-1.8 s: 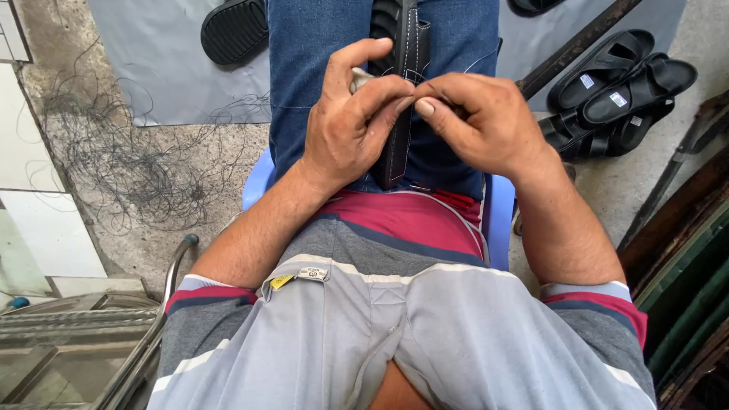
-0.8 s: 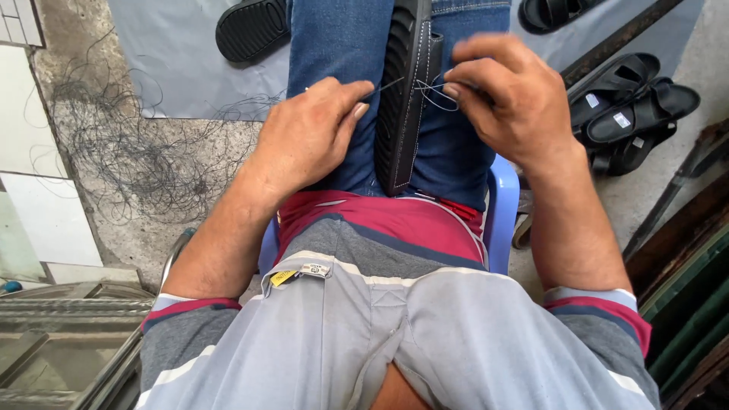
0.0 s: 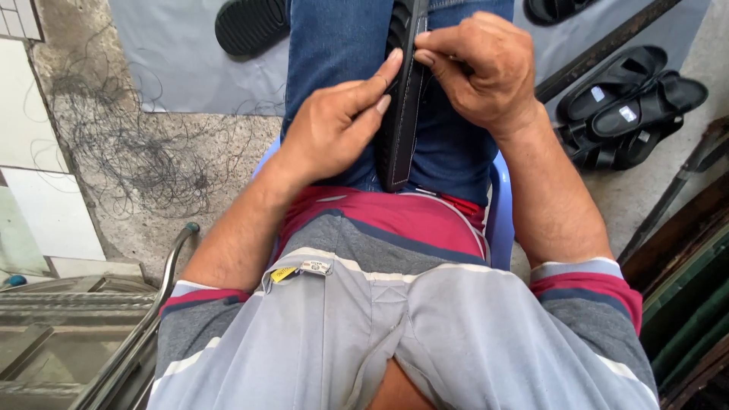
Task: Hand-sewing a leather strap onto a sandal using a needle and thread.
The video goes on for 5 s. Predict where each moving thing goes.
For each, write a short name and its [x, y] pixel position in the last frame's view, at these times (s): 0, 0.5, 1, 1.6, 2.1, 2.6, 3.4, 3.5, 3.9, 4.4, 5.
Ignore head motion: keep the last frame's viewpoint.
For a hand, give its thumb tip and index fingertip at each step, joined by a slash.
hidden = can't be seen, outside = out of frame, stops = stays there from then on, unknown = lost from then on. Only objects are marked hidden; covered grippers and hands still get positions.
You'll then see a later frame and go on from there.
black sandal with white stitching: [404, 85] [404, 89] [382, 97] [390, 90] [390, 90] [390, 87] [401, 84] [399, 85] [398, 84] [393, 88] [397, 91]
white sewing thread: [417, 55] [422, 86] [394, 128] [402, 97] [376, 83] [398, 108] hidden hidden hidden [363, 116] [379, 98]
hooked sewing awl: [461, 68] [458, 112] [433, 149] [426, 126] [420, 107] [416, 97] [422, 90] [420, 91] [413, 85] [411, 89] [409, 89]
left hand: [384, 106]/[400, 58] [409, 129]/[387, 50] [390, 147]/[366, 104] [56, 134]/[54, 119] [7, 143]/[56, 160] [380, 117]/[376, 56] [403, 108]/[403, 43] [404, 108]/[403, 42] [407, 109]/[403, 39] [336, 131]/[339, 128] [365, 107]/[384, 59]
right hand: [420, 53]/[423, 46] [437, 90]/[435, 90] [409, 141]/[408, 133] [527, 99]/[520, 59] [442, 111]/[411, 99] [445, 99]/[402, 89] [443, 90]/[412, 82] [442, 88]/[413, 85] [426, 83]/[420, 84] [427, 92]/[407, 70] [425, 92]/[405, 74]

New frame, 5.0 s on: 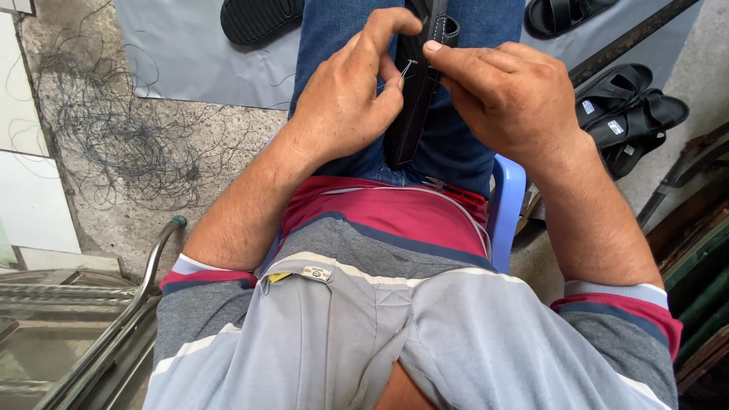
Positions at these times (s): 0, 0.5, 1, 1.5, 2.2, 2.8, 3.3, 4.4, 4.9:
black sandal with white stitching: [419, 68] [421, 67] [426, 52] [424, 60] [419, 61] [415, 59] [416, 65] [401, 60] [401, 60]
white sewing thread: [406, 69] [453, 65] [457, 69] [434, 81] [432, 86] [414, 65] [429, 66] [253, 86] [329, 42]
hooked sewing awl: [433, 65] [500, 54] [501, 99] [480, 96] [602, 66] [464, 72] [476, 84] hidden hidden
left hand: [388, 80]/[415, 29] [416, 87]/[438, 15] [435, 73]/[438, 62] [416, 88]/[420, 80] [404, 100]/[408, 93] [380, 115]/[393, 125] [410, 99]/[405, 37] unknown
right hand: [449, 70]/[431, 49] [532, 66]/[505, 27] [479, 115]/[480, 41] [442, 85]/[448, 83] outside/[610, 39] [429, 56]/[433, 47] [442, 67]/[440, 61] [323, 76]/[314, 70] outside

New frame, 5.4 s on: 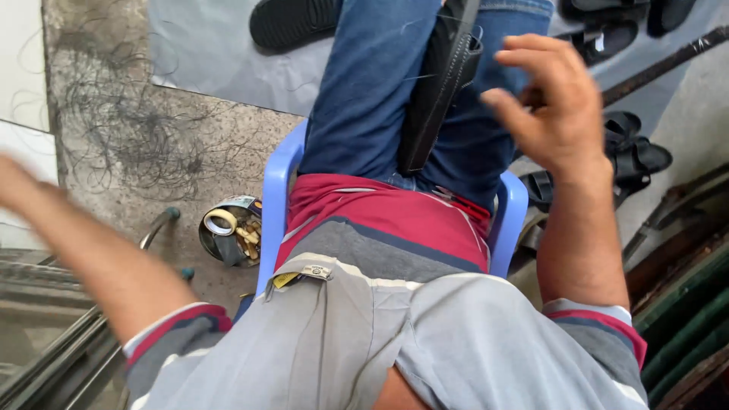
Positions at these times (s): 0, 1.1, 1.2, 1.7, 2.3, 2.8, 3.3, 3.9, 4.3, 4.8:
black sandal with white stitching: [442, 74] [462, 77] [464, 76] [460, 78] [459, 82] [460, 82] [456, 70] [461, 76] [461, 76] [475, 61]
white sewing thread: hidden [490, 112] [490, 112] [490, 112] [490, 112] [459, 100] [428, 88] [463, 63] [483, 82] [520, 71]
hooked sewing awl: hidden [489, 85] [490, 84] [492, 83] [485, 82] [480, 78] [483, 74] [479, 71] [504, 75] [548, 114]
right hand: [493, 87]/[504, 59] [514, 94]/[489, 73] [516, 94]/[490, 74] [519, 93]/[487, 73] [509, 88]/[484, 72] [492, 77]/[490, 74] [493, 79]/[483, 64] [489, 77]/[483, 61] [536, 97]/[509, 63] [523, 118]/[535, 57]

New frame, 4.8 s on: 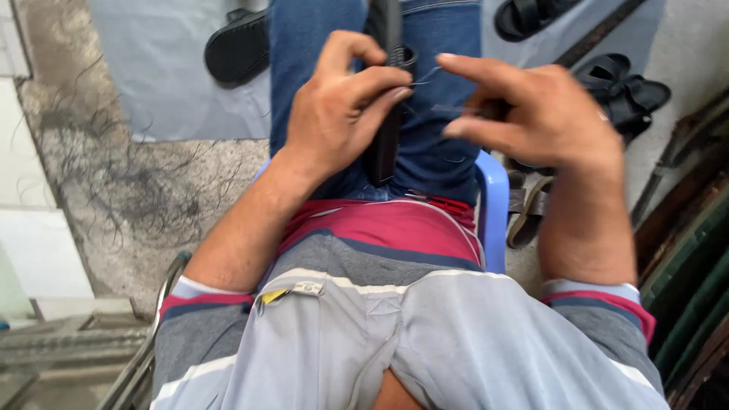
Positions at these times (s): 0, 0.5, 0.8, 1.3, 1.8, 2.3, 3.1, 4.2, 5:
white sewing thread: [421, 83] [406, 94] [409, 102] [401, 100] [386, 86] [395, 82] [368, 84] [368, 84] [360, 104]
hooked sewing awl: [473, 110] [430, 108] [465, 92] [449, 98] [440, 80] [444, 93] [412, 78] [414, 76] [403, 75]
left hand: [403, 90]/[405, 78] [388, 117]/[390, 113] [382, 119]/[385, 113] [349, 117]/[352, 91] [288, 106]/[326, 79] [365, 101]/[376, 55] [366, 96]/[356, 36] [399, 99]/[392, 34] [326, 131]/[336, 128]
right hand: [450, 118]/[441, 58] [409, 98]/[419, 100] [431, 101]/[440, 113] [419, 91]/[424, 85] [408, 72]/[409, 67] [410, 80]/[407, 73] [435, 79]/[401, 70] [423, 73]/[408, 70] [422, 69]/[394, 58]

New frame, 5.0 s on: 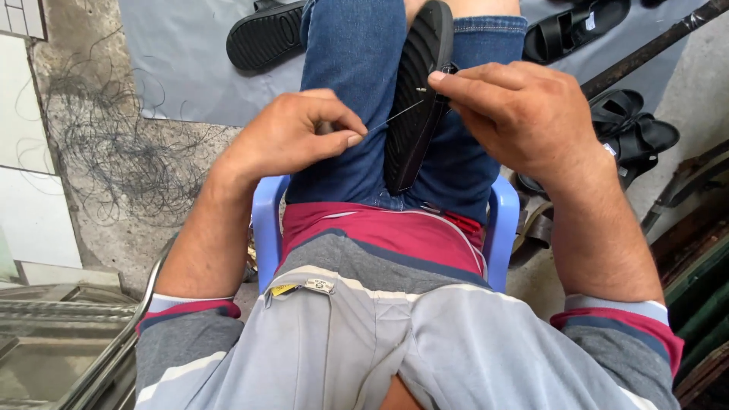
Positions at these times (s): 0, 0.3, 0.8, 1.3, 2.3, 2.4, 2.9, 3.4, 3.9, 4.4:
white sewing thread: [394, 116] [408, 94] [438, 92] [466, 91] [437, 118] [442, 117] [434, 106] [442, 83] [436, 91] [387, 98]
hooked sewing awl: [442, 95] [436, 93] [442, 94] [496, 87] [488, 135] [488, 130] [485, 109] [487, 100] [490, 109] [462, 90]
left hand: [356, 139]/[365, 136] [401, 108]/[403, 99] [401, 103]/[449, 51] [451, 114]/[457, 73] [419, 133]/[426, 129] [417, 135]/[421, 132] [388, 120]/[397, 97] [383, 175]/[405, 157] [397, 114]/[420, 76] [310, 50]/[300, 21]
right hand: [461, 91]/[437, 78] [458, 92]/[434, 78] [473, 100]/[439, 80] [531, 97]/[500, 64] [461, 140]/[464, 140] [534, 114]/[530, 116] [454, 95]/[455, 90] [453, 81]/[451, 77] [452, 93]/[451, 87] [487, 99]/[462, 81]

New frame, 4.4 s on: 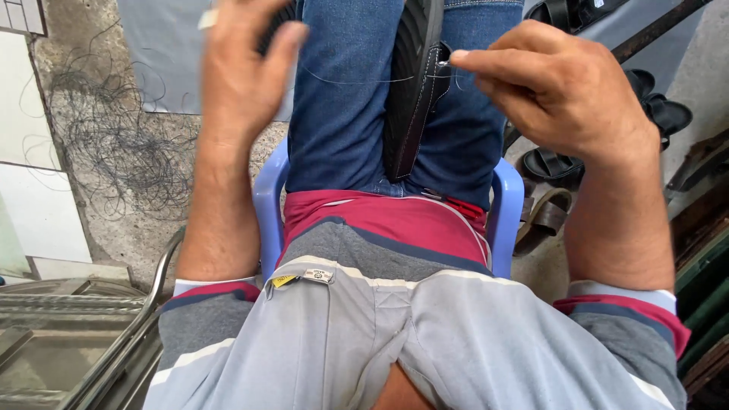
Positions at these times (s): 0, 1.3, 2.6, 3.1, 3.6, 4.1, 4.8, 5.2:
white sewing thread: [382, 80] [403, 73] [401, 84] [417, 73] [468, 51] [461, 69] [446, 87] [440, 72]
hooked sewing awl: [458, 66] [452, 66] [438, 64] [439, 65] [517, 33] [507, 70] [528, 72] [500, 69]
left hand: [300, 30]/outside [425, 92]/[432, 24] [372, 107]/[379, 102] [400, 86]/[413, 38] [436, 96]/[449, 26] [448, 65]/[453, 55] [424, 106]/[425, 100] [388, 92]/[396, 66]
right hand: [484, 75]/[457, 56] [483, 74]/[448, 57] [455, 66]/[438, 53] [456, 69]/[438, 58] [555, 53]/[522, 20] [466, 74]/[463, 59] [478, 78]/[488, 80] [464, 59]/[466, 51]

